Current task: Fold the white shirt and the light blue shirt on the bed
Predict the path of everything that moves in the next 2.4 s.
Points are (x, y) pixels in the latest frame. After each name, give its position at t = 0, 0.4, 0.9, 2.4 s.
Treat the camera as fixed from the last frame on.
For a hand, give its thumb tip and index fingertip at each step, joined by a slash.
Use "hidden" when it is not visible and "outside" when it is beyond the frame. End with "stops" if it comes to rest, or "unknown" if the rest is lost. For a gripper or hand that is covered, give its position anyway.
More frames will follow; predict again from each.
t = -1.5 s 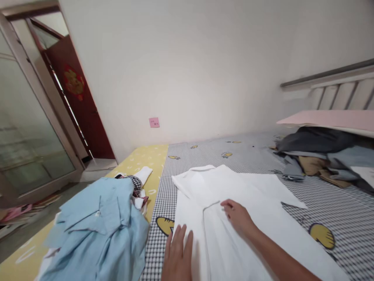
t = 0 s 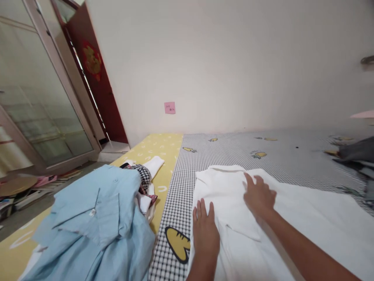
white short-sleeved shirt: (269, 238) (269, 228) (261, 212) (279, 253)
left hand: (206, 220)/(211, 203) (211, 221)/(212, 203) (213, 219)/(212, 204) (203, 213)/(207, 200)
right hand: (248, 188)/(245, 175) (199, 167)/(200, 171) (200, 165)/(203, 159) (334, 184)/(332, 186)

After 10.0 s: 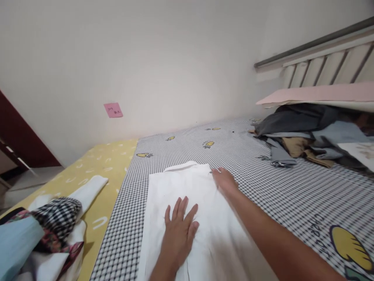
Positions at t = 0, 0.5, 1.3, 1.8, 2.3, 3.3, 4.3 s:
white short-sleeved shirt: (202, 238) (202, 238) (202, 238) (202, 238) (202, 238) outside outside
left hand: (193, 222)/(197, 206) (195, 221)/(199, 209) outside unknown
right hand: (211, 171)/(216, 172) (209, 168)/(213, 160) (213, 254)/(207, 218) unknown

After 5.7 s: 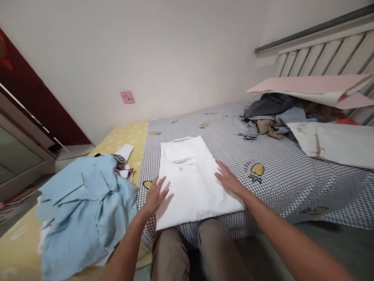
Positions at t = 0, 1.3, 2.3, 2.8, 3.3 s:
white short-sleeved shirt: (193, 183) (192, 222) (189, 181) (185, 184) (185, 184)
left hand: (166, 192)/(165, 182) (141, 277)/(152, 266) (158, 164)/(157, 166) (168, 155)/(168, 146) (173, 173)/(172, 165)

